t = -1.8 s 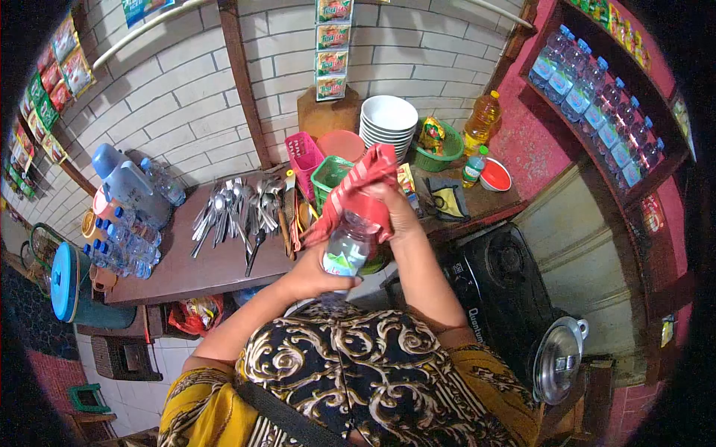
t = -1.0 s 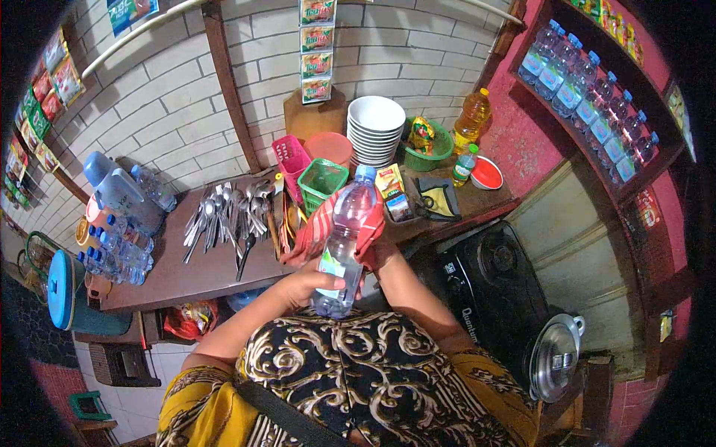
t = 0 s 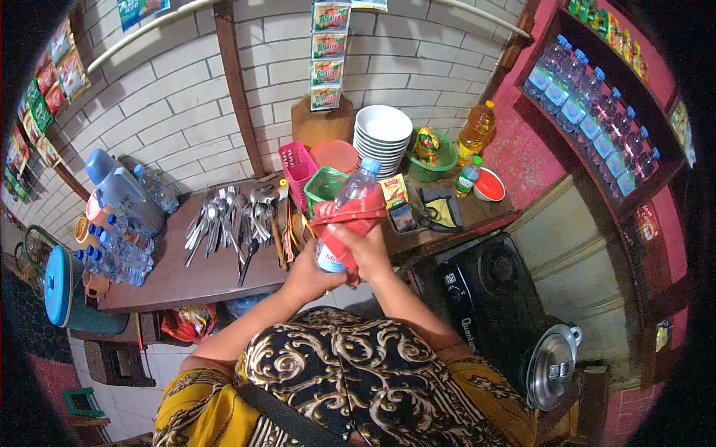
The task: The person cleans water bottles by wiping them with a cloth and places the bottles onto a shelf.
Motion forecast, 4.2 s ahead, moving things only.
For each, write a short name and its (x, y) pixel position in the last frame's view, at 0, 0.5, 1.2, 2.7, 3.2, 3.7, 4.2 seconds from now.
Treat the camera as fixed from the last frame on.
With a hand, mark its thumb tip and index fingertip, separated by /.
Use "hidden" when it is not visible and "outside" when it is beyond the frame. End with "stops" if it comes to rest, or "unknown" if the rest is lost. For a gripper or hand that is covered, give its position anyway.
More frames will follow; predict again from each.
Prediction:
clear water bottle with blue cap: (347, 218) (334, 206) (231, 230) (223, 217) (304, 207) (497, 163) (600, 119)
red striped cloth: (350, 221) (340, 241) (293, 278) (292, 232) stops
left hand: (345, 271)/(331, 238) (282, 235)/(289, 216) (245, 237)/(221, 199) (192, 199)/(219, 190) (294, 197)/(320, 185) (422, 225)/(421, 188) (352, 424)/(410, 389)
right hand: (335, 227)/(344, 205) (332, 256)/(326, 223) (291, 241)/(263, 254) (214, 268)/(224, 229) (305, 262)/(310, 227) (499, 206)/(511, 175) (594, 128)/(613, 135)

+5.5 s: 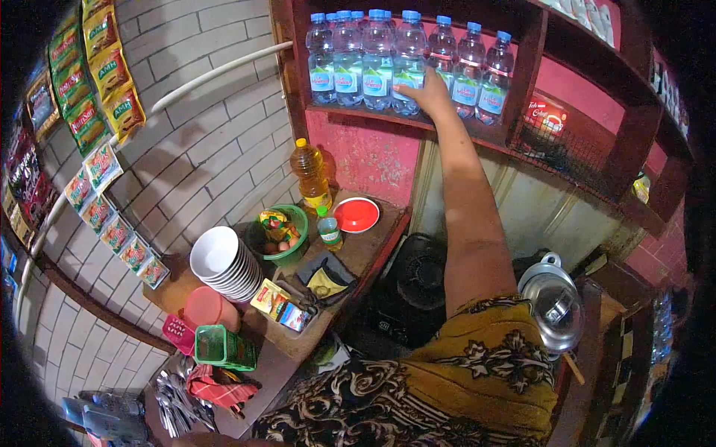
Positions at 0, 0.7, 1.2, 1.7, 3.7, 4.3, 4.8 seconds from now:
clear water bottle with blue cap: (408, 65) (388, 68) stops
clear water bottle with blue cap: outside outside outside outside outside (199, 402) (196, 413)
red striped cloth: (219, 388) (219, 388) (219, 388) (210, 387) (203, 406) (226, 382) (219, 388)
right hand: (395, 89)/(421, 67) (391, 118)/(416, 101) (230, 313)/(227, 300) (197, 418)/(183, 398) outside/(165, 428) (208, 427)/(197, 402) (202, 437)/(188, 399)

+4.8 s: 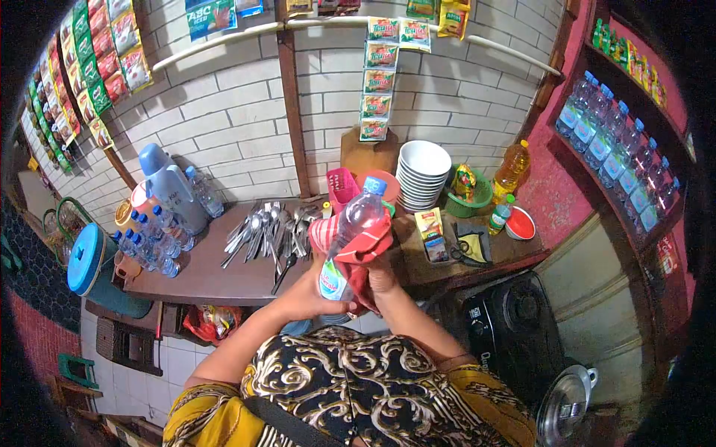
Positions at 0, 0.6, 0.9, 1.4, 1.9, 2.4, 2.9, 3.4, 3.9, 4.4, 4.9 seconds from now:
clear water bottle with blue cap: (352, 238) (349, 236) (352, 239) (353, 270) (342, 245) (345, 261) (337, 265) (343, 261) (344, 239) (345, 270) (347, 245)
red striped cloth: (358, 244) (351, 233) (343, 222) (362, 187) (318, 192) (320, 195) (288, 202) (299, 199) (305, 204) (313, 199) (301, 206)
left hand: (351, 306)/(340, 254) (349, 296)/(342, 268) (347, 295)/(329, 256) (325, 301)/(355, 305) (339, 296)/(316, 260) (345, 312)/(340, 276) (344, 311)/(334, 275) (341, 314)/(349, 297) (343, 292)/(328, 261) (343, 316)/(351, 293) (348, 300)/(336, 264)
right hand: (359, 254)/(355, 223) (346, 243)/(357, 213) (343, 243)/(364, 211) (387, 204)/(386, 182) (333, 227)/(381, 187) (360, 214)/(366, 190) (347, 216)/(353, 192) (368, 199)/(344, 196) (327, 231)/(358, 198) (371, 205)/(359, 199) (338, 232)/(362, 203)

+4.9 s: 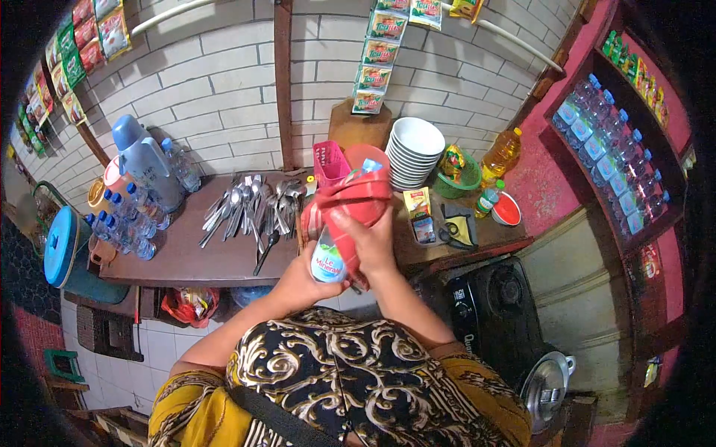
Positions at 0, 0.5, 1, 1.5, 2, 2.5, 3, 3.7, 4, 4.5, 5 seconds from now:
clear water bottle with blue cap: (342, 227) (352, 253) (338, 230) (349, 199) (356, 186) (342, 170) (351, 198) (354, 169) (316, 200) (302, 187) (307, 202)
red striped cloth: (348, 207) (357, 195) (350, 203) (333, 172) (362, 182) (342, 197) (337, 195) (354, 219) (330, 251) (337, 246) (332, 253)
left hand: (345, 287)/(329, 248) (343, 309)/(354, 288) (339, 276)/(312, 238) (334, 252)/(355, 242) (349, 243)/(321, 211) (338, 231)/(325, 202) (310, 219)/(356, 244) (294, 185)/(293, 205) (318, 165)/(314, 159) (304, 158)/(292, 153) (318, 177)/(305, 161)
right hand: (338, 216)/(362, 183) (379, 196)/(373, 179) (332, 215)/(381, 185) (371, 183)/(354, 159) (344, 183)/(375, 157) (327, 203)/(359, 176) (361, 197)/(364, 170) (343, 223)/(356, 186) (334, 247)/(327, 210) (320, 256)/(341, 217) (330, 247)/(330, 227)

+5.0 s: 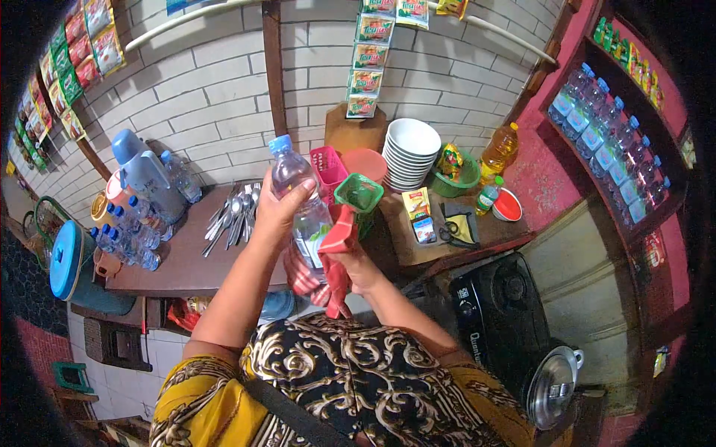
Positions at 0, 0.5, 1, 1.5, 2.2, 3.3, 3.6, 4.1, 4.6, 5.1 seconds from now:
clear water bottle with blue cap: (302, 208) (305, 193) (334, 200) (367, 215) (319, 208) (262, 206) (276, 201) (308, 172) (287, 173) (295, 177)
red striped cloth: (330, 257) (330, 269) (354, 278) (373, 241) (352, 273) (315, 158) (305, 163) (371, 132) (362, 164) (368, 170)
left hand: (311, 183)/(298, 168) (316, 168)/(294, 154) (356, 187)/(322, 161) (389, 211)/(355, 191) (340, 213)/(306, 170) (273, 231)/(296, 218) (289, 218)/(301, 205) (307, 206)/(315, 188) (290, 203)/(298, 189) (301, 220)/(308, 203)
right hand: (327, 251)/(327, 231) (348, 224)/(330, 228) (359, 251)/(354, 253) (361, 268)/(389, 232) (366, 220)/(333, 223) (310, 135)/(311, 124) (305, 140)/(311, 125) (395, 109)/(391, 105) (351, 164)/(362, 143) (290, 194)/(309, 160)

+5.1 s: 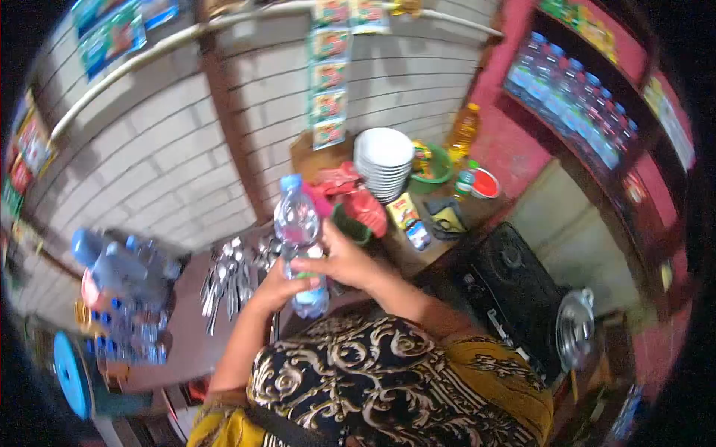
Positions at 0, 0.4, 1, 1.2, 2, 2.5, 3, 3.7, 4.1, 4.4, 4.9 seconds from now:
clear water bottle with blue cap: (301, 246) (393, 220) (604, 142) (611, 134) (601, 126) (599, 124) (599, 124) (584, 108) hidden hidden hidden
red striped cloth: (354, 197) (354, 197) (354, 197) (354, 197) (354, 197) (354, 197) (354, 197) (354, 197) (354, 197) (353, 193) (453, 187)
left hand: (316, 283)/(313, 259) (324, 306)/(327, 284) (308, 317)/(306, 318) (313, 317)/(308, 317) (331, 319)/(313, 316) (323, 313)/(310, 307) (310, 298)/(300, 296) (316, 323)/(307, 324) (249, 326)/(254, 336) (174, 346)/(176, 349) (172, 263)/(162, 274)
right hand: (299, 263)/(303, 215) (381, 227)/(403, 190) (597, 136)/(608, 130) (608, 129)/(615, 121) (596, 117)/(609, 118) (594, 117)/(608, 119) (593, 116)/(609, 120) (541, 132)/(549, 128) (354, 198)/(363, 168) (355, 184)/(358, 173) (462, 207)/(443, 198)

